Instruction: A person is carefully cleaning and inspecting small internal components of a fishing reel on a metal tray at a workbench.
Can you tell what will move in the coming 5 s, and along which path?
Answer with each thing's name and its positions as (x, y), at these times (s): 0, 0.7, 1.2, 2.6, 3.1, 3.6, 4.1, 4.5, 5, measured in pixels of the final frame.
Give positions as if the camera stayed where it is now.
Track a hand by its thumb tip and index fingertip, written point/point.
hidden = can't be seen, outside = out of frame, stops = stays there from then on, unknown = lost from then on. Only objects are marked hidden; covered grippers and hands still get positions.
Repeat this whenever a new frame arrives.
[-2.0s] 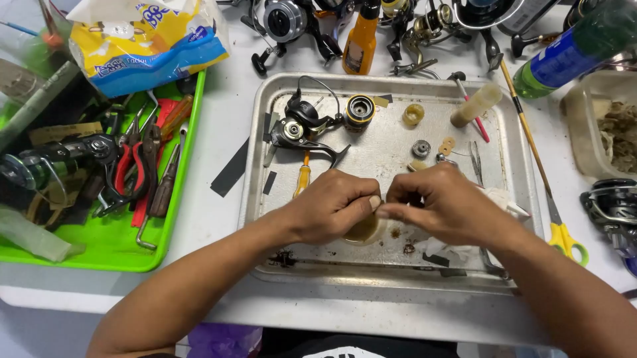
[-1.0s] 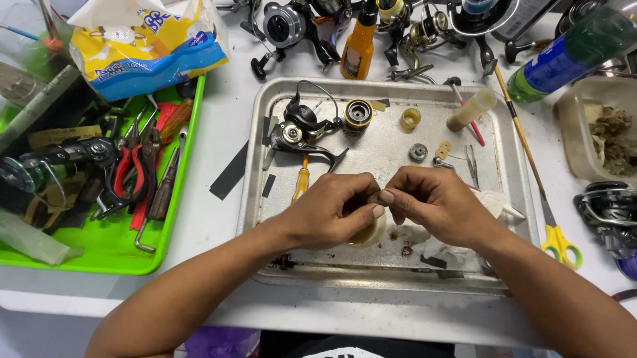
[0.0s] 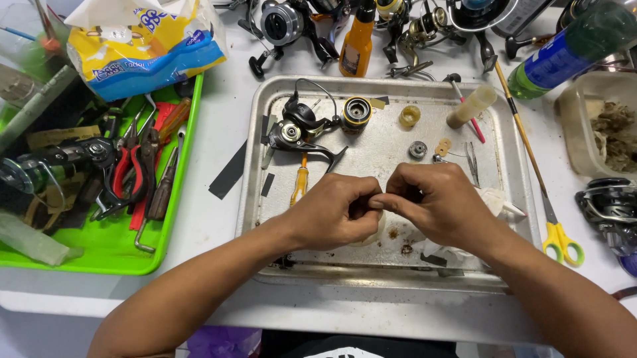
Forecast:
right hand: (375, 197)/(390, 201) (373, 201)/(392, 204) (373, 201)/(392, 207) (375, 187)/(395, 188) (374, 193)/(394, 192) (373, 191)/(396, 190) (374, 193)/(394, 193) (368, 195)/(387, 202) (371, 197)/(389, 201)

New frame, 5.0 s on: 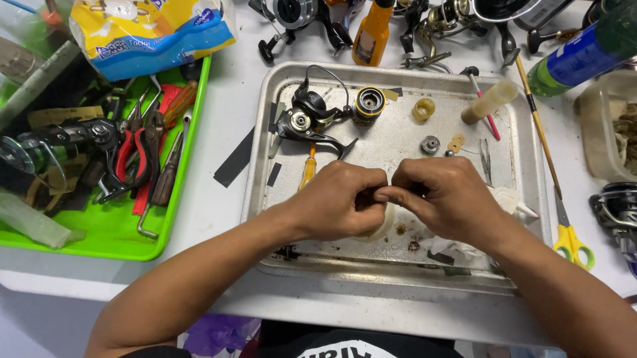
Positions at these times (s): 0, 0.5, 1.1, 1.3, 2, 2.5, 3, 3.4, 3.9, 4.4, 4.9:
right hand: (382, 191)/(400, 196) (384, 184)/(400, 194) (387, 194)/(402, 205) (388, 199)/(399, 208) (380, 197)/(397, 202) (381, 189)/(399, 196) (381, 186)/(398, 195) (384, 187)/(398, 198) (387, 181)/(402, 193) (393, 177)/(408, 192) (388, 180)/(405, 193)

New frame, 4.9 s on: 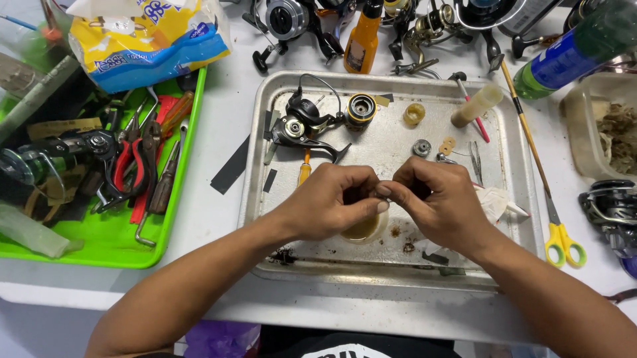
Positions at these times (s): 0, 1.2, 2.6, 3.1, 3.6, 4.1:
left hand: (379, 204)/(376, 203) (373, 206)/(374, 209) (372, 212)/(369, 215) (372, 211)/(370, 214) (373, 211)/(368, 212) (373, 205)/(367, 206)
right hand: (380, 183)/(397, 195) (370, 193)/(394, 199) (371, 200)/(391, 200) (370, 199)/(386, 198) (369, 198)/(387, 199) (392, 180)/(398, 195)

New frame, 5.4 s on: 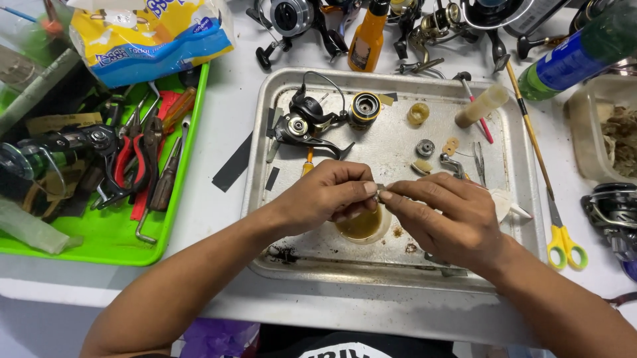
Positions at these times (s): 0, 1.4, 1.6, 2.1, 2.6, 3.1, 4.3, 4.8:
right hand: (394, 196)/(378, 197) (392, 198)/(386, 204) (386, 204)/(379, 209) (389, 202)/(383, 209) (393, 195)/(386, 202) (391, 191)/(386, 198) (389, 198)/(387, 207) (383, 205)/(381, 214)

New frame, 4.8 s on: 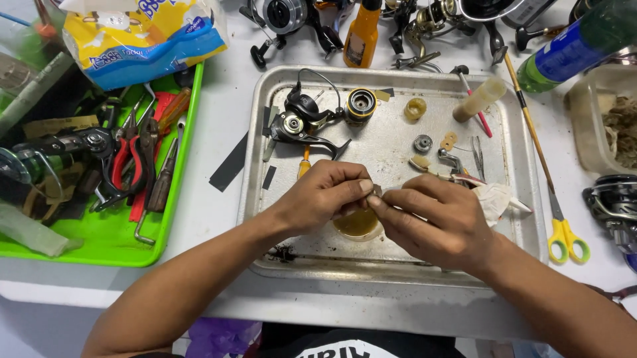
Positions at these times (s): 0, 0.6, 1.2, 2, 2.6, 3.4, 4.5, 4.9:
small folded piece of sandpaper: (379, 196) (388, 179) (397, 164) hidden hidden hidden (400, 167) (384, 196)
left hand: (368, 184)/(371, 206) (367, 185)/(370, 208) (367, 181)/(367, 204) (379, 203)/(373, 207) (375, 215)/(369, 220) (376, 215)/(366, 218) (378, 208)/(368, 210) (378, 213)/(370, 215)
right hand: (378, 203)/(376, 212) (388, 192)/(384, 197) (403, 167)/(395, 167) (385, 192)/(376, 192) (389, 207)/(383, 210) (389, 203)/(387, 207) (410, 178)/(397, 165) (391, 199)/(387, 188)

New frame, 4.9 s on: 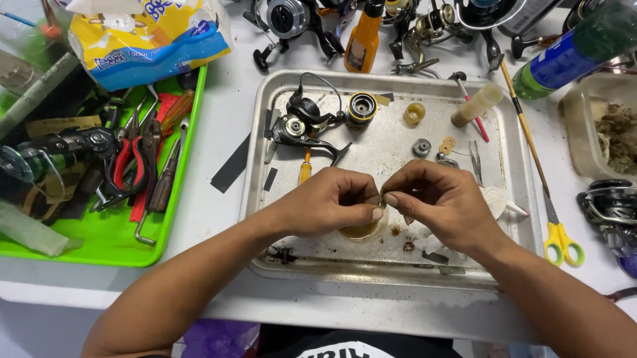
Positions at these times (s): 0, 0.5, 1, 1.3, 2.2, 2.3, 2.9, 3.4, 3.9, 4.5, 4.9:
right hand: (391, 200)/(387, 189) (385, 196)/(389, 205) (389, 193)/(389, 204) (388, 194)/(388, 205) (387, 195)/(390, 208) (385, 194)/(392, 208) (386, 193)/(391, 206) (388, 194)/(391, 206) (386, 197)/(392, 209) stops

